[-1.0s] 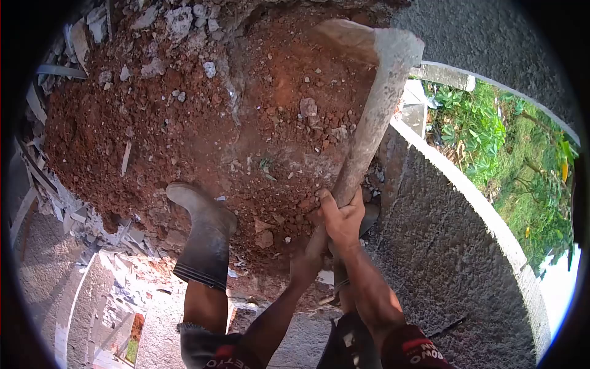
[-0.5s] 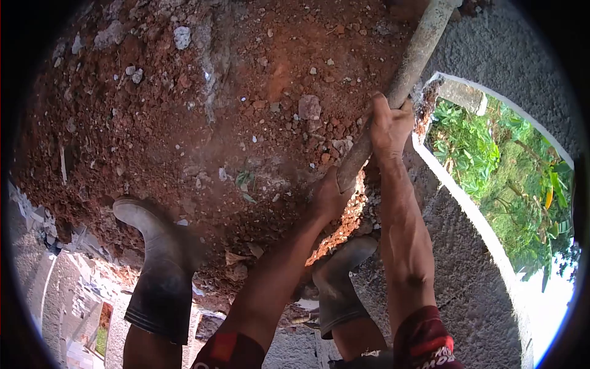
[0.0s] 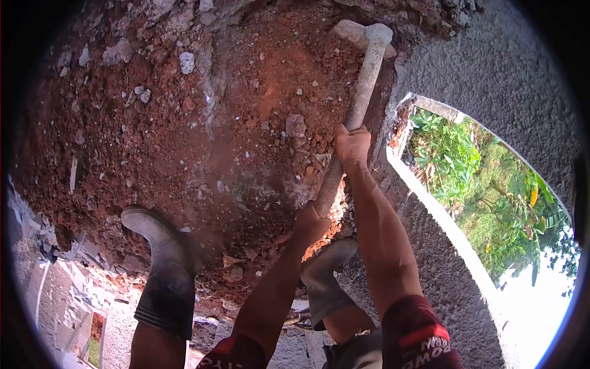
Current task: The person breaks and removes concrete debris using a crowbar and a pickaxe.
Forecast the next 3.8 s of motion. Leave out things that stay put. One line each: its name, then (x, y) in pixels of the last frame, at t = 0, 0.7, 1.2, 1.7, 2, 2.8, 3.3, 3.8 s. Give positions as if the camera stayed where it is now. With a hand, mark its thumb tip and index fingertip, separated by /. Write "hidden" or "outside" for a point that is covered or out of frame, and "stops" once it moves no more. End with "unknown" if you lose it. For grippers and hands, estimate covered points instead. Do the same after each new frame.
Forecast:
pickaxe with wooden handle: (361, 97) (354, 101) (329, 164) (281, 327) (373, 237) (350, 202) (279, 324) (332, 116)
left hand: (328, 218)/(316, 204) (287, 211)/(274, 200) (314, 289)/(303, 278) outside (318, 334)/(305, 324) (339, 301)/(322, 291) (267, 366)/(254, 353) (287, 238)/(273, 225)
right hand: (338, 126)/(344, 129) (310, 126)/(318, 129) (306, 188)/(309, 193) (271, 364)/(278, 358) (340, 280)/(344, 272) (335, 209)/(338, 212) (270, 360)/(277, 355) (303, 129)/(306, 137)

